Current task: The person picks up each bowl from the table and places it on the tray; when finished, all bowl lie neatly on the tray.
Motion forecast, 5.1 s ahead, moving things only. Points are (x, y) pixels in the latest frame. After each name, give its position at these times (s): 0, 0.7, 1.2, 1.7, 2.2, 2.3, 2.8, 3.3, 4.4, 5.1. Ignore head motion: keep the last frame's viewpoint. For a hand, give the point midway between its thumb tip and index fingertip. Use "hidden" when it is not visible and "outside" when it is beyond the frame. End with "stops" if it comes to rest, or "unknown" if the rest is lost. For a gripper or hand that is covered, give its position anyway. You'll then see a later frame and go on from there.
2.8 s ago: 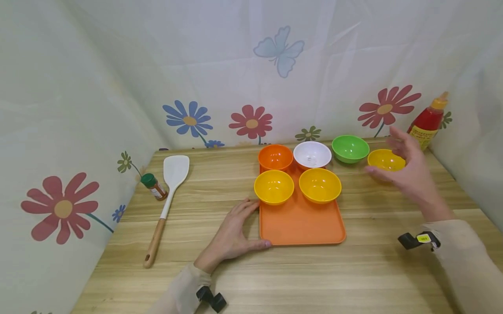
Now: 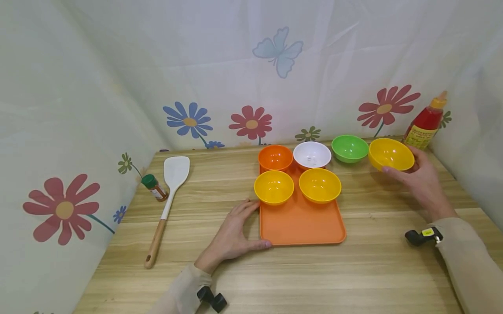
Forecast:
yellow plastic bowl: (391, 156) (375, 148) (355, 154) (334, 165) (307, 187) (302, 192) (287, 213) (282, 223) stops
right hand: (386, 155) (371, 148) (352, 154) (330, 166) (305, 187) (301, 192) (287, 211) (281, 221) (283, 214) (325, 148)

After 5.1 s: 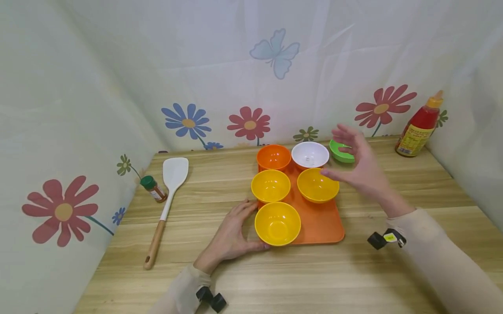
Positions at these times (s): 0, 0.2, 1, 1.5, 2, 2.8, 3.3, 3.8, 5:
green plastic bowl: (343, 151) (343, 151) (343, 151) (347, 148) (348, 149) (353, 140) (351, 144) (344, 157) (332, 215)
right hand: (322, 148) (334, 133) (344, 133) (343, 146) (344, 147) (350, 138) (348, 142) (340, 155) (330, 213)

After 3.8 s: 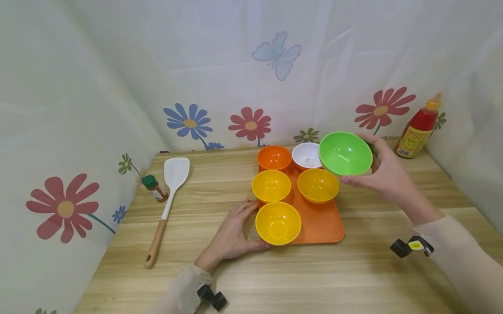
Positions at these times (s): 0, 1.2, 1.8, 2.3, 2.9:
green plastic bowl: (346, 155) (334, 213) (330, 220) stops
right hand: (341, 156) (331, 213) (327, 220) stops

